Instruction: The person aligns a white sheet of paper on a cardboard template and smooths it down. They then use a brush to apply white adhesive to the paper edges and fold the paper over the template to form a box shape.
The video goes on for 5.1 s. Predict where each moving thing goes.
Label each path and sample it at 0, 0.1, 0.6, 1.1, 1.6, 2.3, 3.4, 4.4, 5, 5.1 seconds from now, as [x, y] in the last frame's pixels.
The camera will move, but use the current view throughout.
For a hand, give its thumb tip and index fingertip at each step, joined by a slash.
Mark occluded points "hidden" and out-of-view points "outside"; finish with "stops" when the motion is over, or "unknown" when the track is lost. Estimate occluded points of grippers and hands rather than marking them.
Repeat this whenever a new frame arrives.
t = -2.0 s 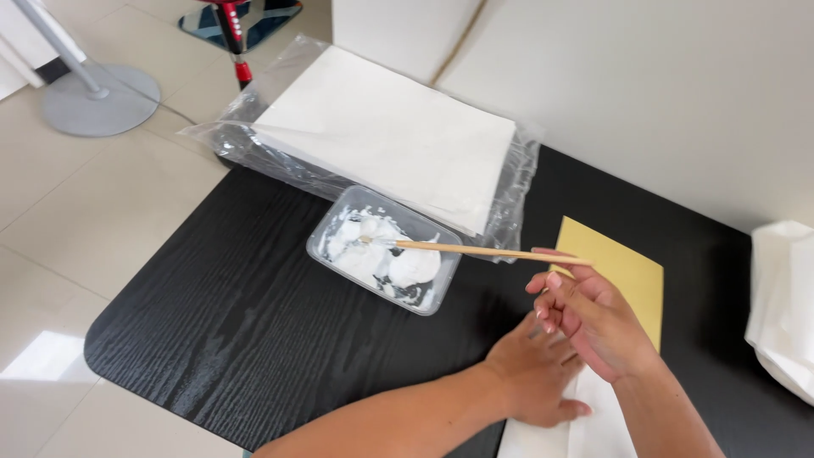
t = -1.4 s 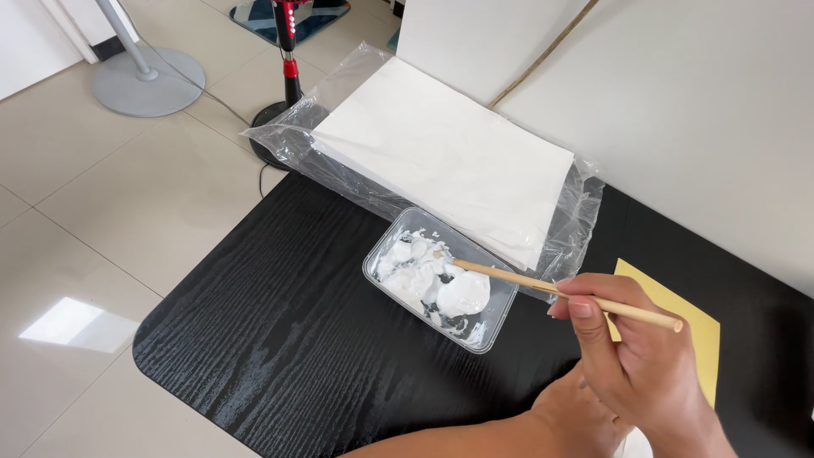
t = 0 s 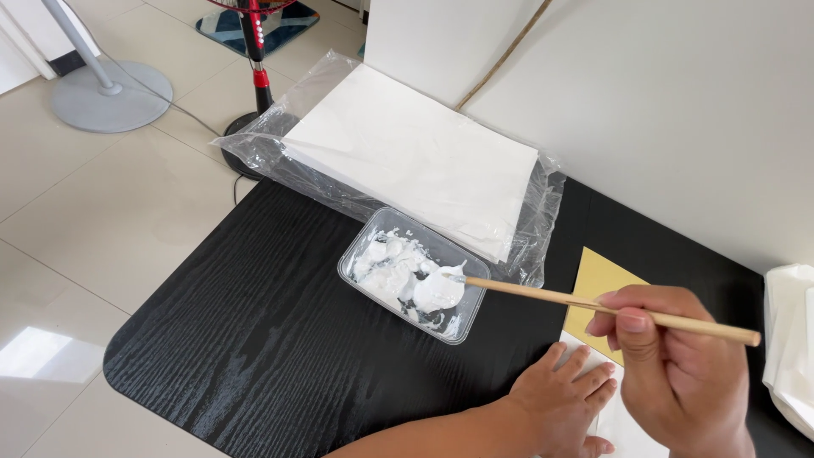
long wooden glue brush: [591, 305] [589, 316] [584, 327] [578, 327] [584, 328] [716, 338] outside outside outside outside
folded white paper sheet: [617, 420] [615, 429] [608, 431] [606, 430] [611, 428] [630, 457] outside outside stops
left hand: [616, 448]/[616, 381] [616, 449]/[614, 383] [617, 450]/[614, 383] [617, 449]/[613, 383] [617, 449]/[615, 382] [620, 429]/[604, 362] [724, 447]/[710, 399] [735, 434]/[727, 434] stops
right hand: [630, 317]/[608, 306] [623, 328]/[602, 316] [621, 341]/[599, 327] [621, 345]/[597, 327] [625, 346]/[599, 330] outside outside outside outside outside

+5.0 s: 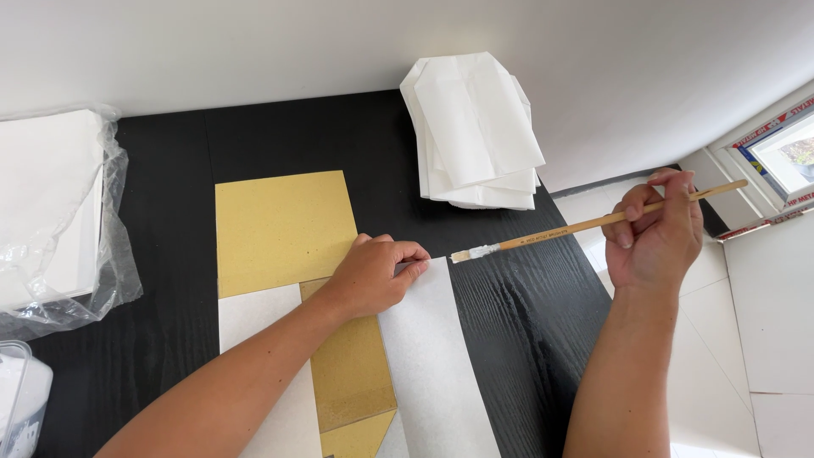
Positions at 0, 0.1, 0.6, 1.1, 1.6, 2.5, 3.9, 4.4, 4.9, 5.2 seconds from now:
long wooden glue brush: [598, 221] [595, 223] [589, 220] [596, 221] [605, 225] [600, 228] [616, 227] [570, 229] [594, 226] [618, 256]
right hand: [685, 169]/[652, 188] [676, 170]/[644, 189] [653, 172]/[629, 191] [661, 174]/[634, 192] [679, 175]/[644, 193] [663, 178]/[635, 197] [724, 183]/[665, 191] [638, 170]/[607, 198] [669, 175]/[639, 198] [704, 243]/[680, 249]

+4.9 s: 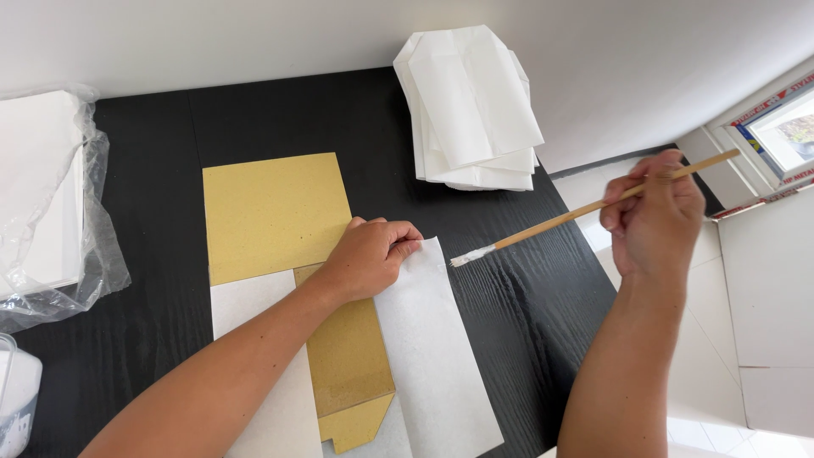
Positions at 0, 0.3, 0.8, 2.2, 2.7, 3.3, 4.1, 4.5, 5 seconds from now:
long wooden glue brush: [594, 206] [618, 236] [577, 275] [601, 287] [590, 272] [578, 279] [594, 267] [585, 270] [577, 293]
right hand: [672, 152]/[641, 177] [706, 221]/[682, 228] [633, 269]/[622, 266] [651, 278]/[642, 278] [638, 261]/[629, 265] [631, 269]/[618, 259] [649, 266]/[638, 258] [634, 263]/[622, 257] [632, 274]/[622, 276]

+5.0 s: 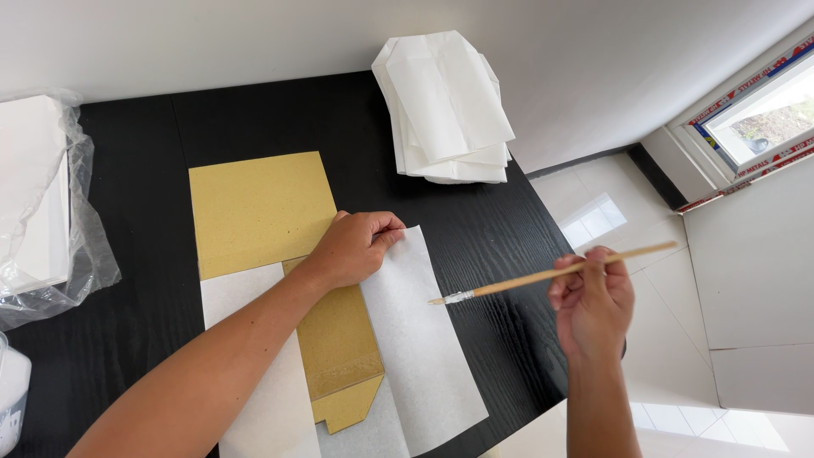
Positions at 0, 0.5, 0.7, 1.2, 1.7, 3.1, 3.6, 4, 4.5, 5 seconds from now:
long wooden glue brush: [552, 274] [506, 250] [499, 264] [497, 262] [516, 258] [572, 263] [576, 266] [607, 275] [283, 222] [285, 142]
folded white paper sheet: [397, 350] [399, 353] [398, 353] [396, 352] [395, 350] [396, 351] [394, 351] [398, 350] [457, 287] [384, 306]
left hand: [403, 233]/[406, 240] [401, 233]/[405, 242] [401, 233]/[406, 242] [401, 231]/[406, 241] [400, 231]/[405, 241] [401, 231]/[406, 242] [400, 231]/[406, 241] [400, 233]/[405, 246] [426, 215]/[437, 210] [311, 354]/[311, 355]
right hand: [600, 253]/[592, 255] [551, 228]/[539, 231] [542, 239]/[528, 237] [538, 239]/[526, 239] [564, 240]/[550, 238] [611, 251]/[603, 247] [615, 253]/[606, 250] [645, 260]/[636, 262] [351, 172]/[346, 148] [367, 84]/[342, 65]

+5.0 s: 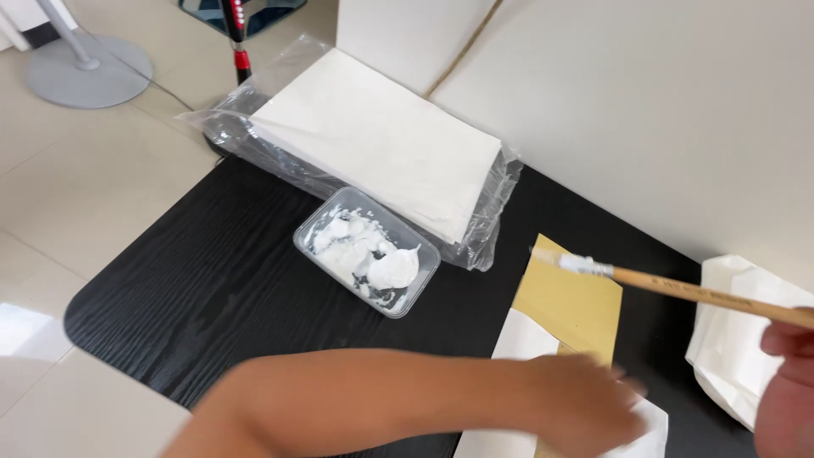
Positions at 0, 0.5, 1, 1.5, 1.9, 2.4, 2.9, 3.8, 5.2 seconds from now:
long wooden glue brush: [693, 293] [514, 257] [476, 249] [480, 240] [558, 249] outside outside outside outside
folded white paper sheet: [528, 426] [528, 426] [528, 426] [528, 426] [528, 426] [528, 426] [519, 437] [529, 450] [518, 448]
left hand: [609, 432]/[598, 430] [326, 303]/[335, 171] [353, 299]/[349, 180] [353, 298]/[350, 182] [352, 287]/[351, 170] [604, 404]/[603, 393] [621, 433]/[626, 368] [637, 403]/[630, 405] [630, 400]/[633, 403]
right hand: outside/[806, 293] [492, 261]/[503, 252] [453, 254]/[459, 249] [451, 246]/[456, 243] [544, 248]/[552, 249] outside outside outside outside

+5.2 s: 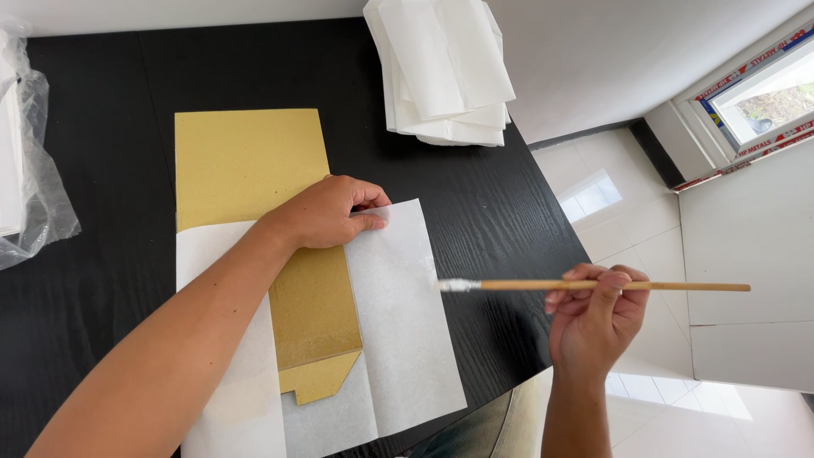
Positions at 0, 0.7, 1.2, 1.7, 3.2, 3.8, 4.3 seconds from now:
long wooden glue brush: [591, 285] [592, 271] [630, 295] [599, 332] [604, 338] [598, 369] [569, 434]
left hand: [382, 224]/[391, 222] [383, 223]/[393, 221] [393, 237]/[390, 227] [392, 245]/[394, 224] [392, 242]/[396, 221] stops
right hand: [623, 275]/[611, 276] [603, 262]/[596, 263] [611, 285]/[611, 284] [561, 330]/[566, 323] [559, 329]/[573, 318] [553, 362]/[563, 350] [565, 453]/[562, 452]

